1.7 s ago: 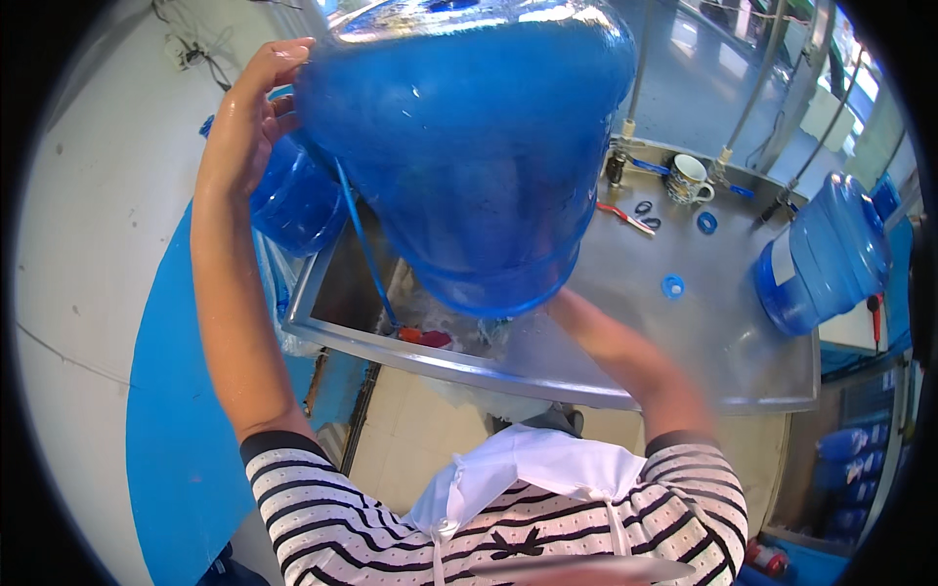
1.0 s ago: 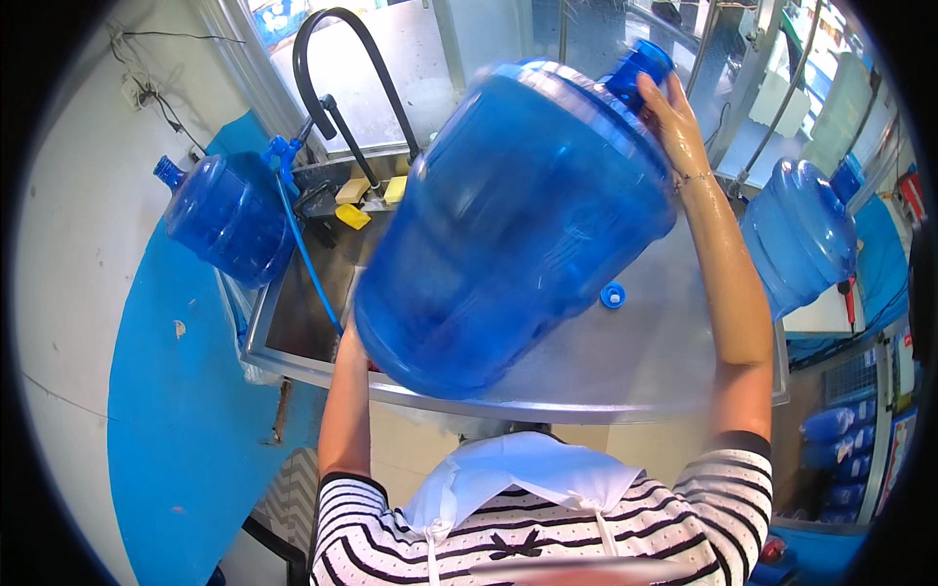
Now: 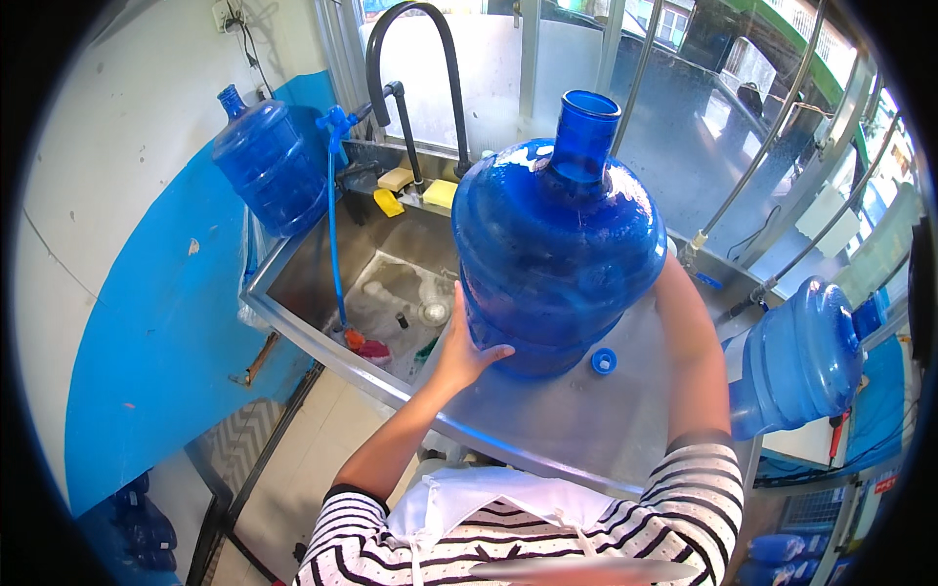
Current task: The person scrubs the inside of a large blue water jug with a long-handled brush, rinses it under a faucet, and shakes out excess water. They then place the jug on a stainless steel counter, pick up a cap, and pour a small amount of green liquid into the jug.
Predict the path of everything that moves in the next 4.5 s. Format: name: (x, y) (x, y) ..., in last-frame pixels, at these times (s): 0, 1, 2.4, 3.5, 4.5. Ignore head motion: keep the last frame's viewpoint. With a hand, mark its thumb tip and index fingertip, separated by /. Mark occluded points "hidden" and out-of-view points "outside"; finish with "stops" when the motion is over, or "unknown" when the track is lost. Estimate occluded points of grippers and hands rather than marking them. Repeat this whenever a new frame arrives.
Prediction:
large blue water jug: (273, 166) (273, 166) (266, 164) (319, 266) (347, 274)
blue plastic seal wrapper: (232, 100) (232, 100) (225, 99) (378, 279) hidden
left hand: (512, 350)/(454, 282) (507, 334)/(467, 272) (249, 104)/(226, 104) (379, 305)/(386, 268) (415, 313)/(418, 305)
right hand: (614, 218)/(616, 202) (727, 254)/(732, 231) (339, 330)/(331, 318) (379, 282)/(395, 269) (429, 306)/(429, 299)

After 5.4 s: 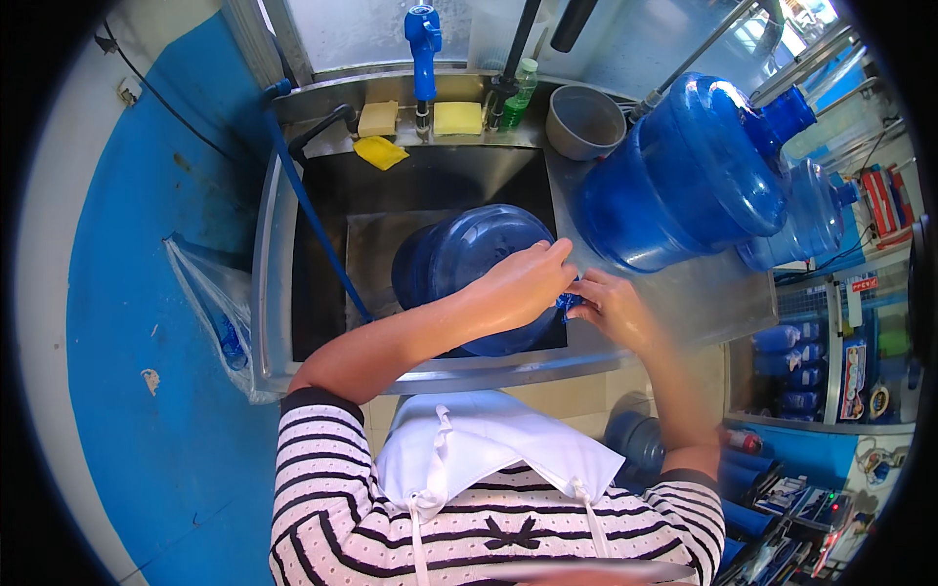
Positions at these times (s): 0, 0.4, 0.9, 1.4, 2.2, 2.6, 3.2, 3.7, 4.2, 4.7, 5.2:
blue plastic seal wrapper: (566, 299) (560, 295) (561, 288) (560, 291) (558, 295) (540, 295) (539, 288) (539, 285) (544, 283) (578, 265) (412, 331)
left hand: (548, 300)/(558, 285) (548, 298)/(552, 287) (549, 296)/(551, 289) (547, 300)/(557, 290) (539, 296)/(548, 295) (518, 281)/(518, 278) (525, 275)/(516, 267) (533, 244)/(526, 230) (535, 253)/(533, 232) (532, 250)/(538, 237) (284, 346)/(286, 335)
right hand: (571, 310)/(567, 292) (564, 307)/(570, 294) (560, 302)/(580, 296) (566, 310)/(571, 290) (568, 311)/(567, 303) (566, 312)/(564, 305) (570, 303)/(566, 302) (555, 297)/(543, 293) (568, 297)/(558, 290) (585, 273)/(588, 268) (446, 350)/(449, 338)

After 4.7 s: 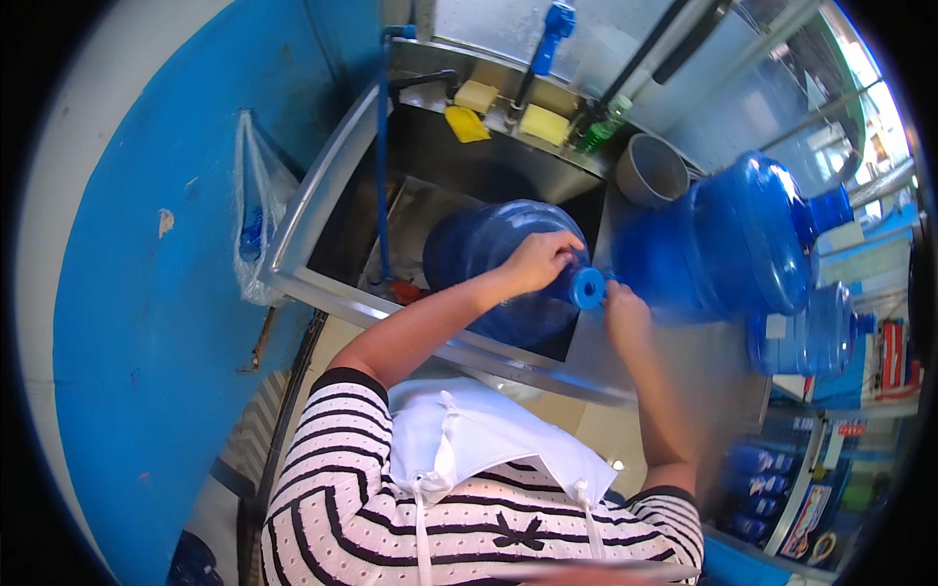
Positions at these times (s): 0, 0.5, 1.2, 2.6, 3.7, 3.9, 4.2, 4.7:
large blue water jug: (506, 268) (506, 261) (506, 261) (506, 261) (506, 264) (503, 264) (506, 260) (511, 245)
blue plastic seal wrapper: (602, 293) (436, 274) (277, 241) hidden hidden hidden hidden hidden
blue jug cap: (588, 287) (592, 287) (598, 288) (598, 288) (589, 269) (588, 269) (589, 270) (609, 289)
clear plastic trash bag: (259, 212) (259, 212) (275, 243) (268, 216) (259, 205) stops
left hand: (569, 257)/(579, 248) (307, 247)/(314, 237) (295, 299)/(294, 276) (266, 248)/(263, 241) (575, 297)/(577, 280) (578, 295)/(581, 275) (574, 293)/(580, 273) (585, 263)/(607, 218)
right hand: (606, 303)/(610, 299) (459, 304)/(468, 293) (274, 233)/(274, 221) (272, 254)/(267, 229) (606, 239)/(593, 271) (606, 241)/(591, 271) (606, 246)/(595, 271) (626, 279)/(625, 300)

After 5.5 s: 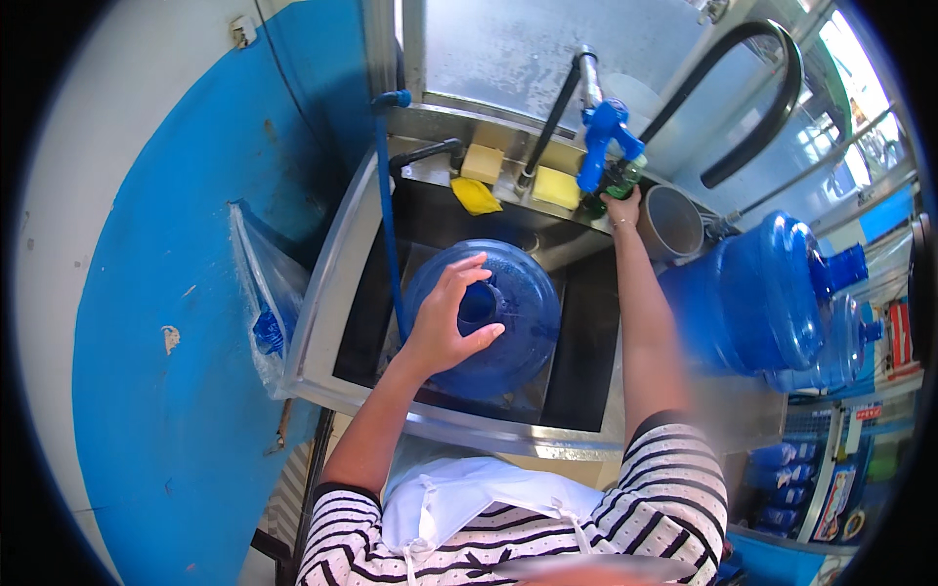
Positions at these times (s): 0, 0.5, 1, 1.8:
large blue water jug: (481, 319) (485, 302) (512, 303) (503, 306)
green soap bottle: (621, 179) (616, 218) (607, 238) (590, 252)
left hand: (498, 328)/(491, 271) (502, 289)/(486, 229) (551, 301)/(552, 231) (537, 294)/(549, 237)
right hand: (600, 194)/(632, 186) (608, 233)/(628, 214) (632, 240)/(603, 211) (625, 252)/(597, 224)

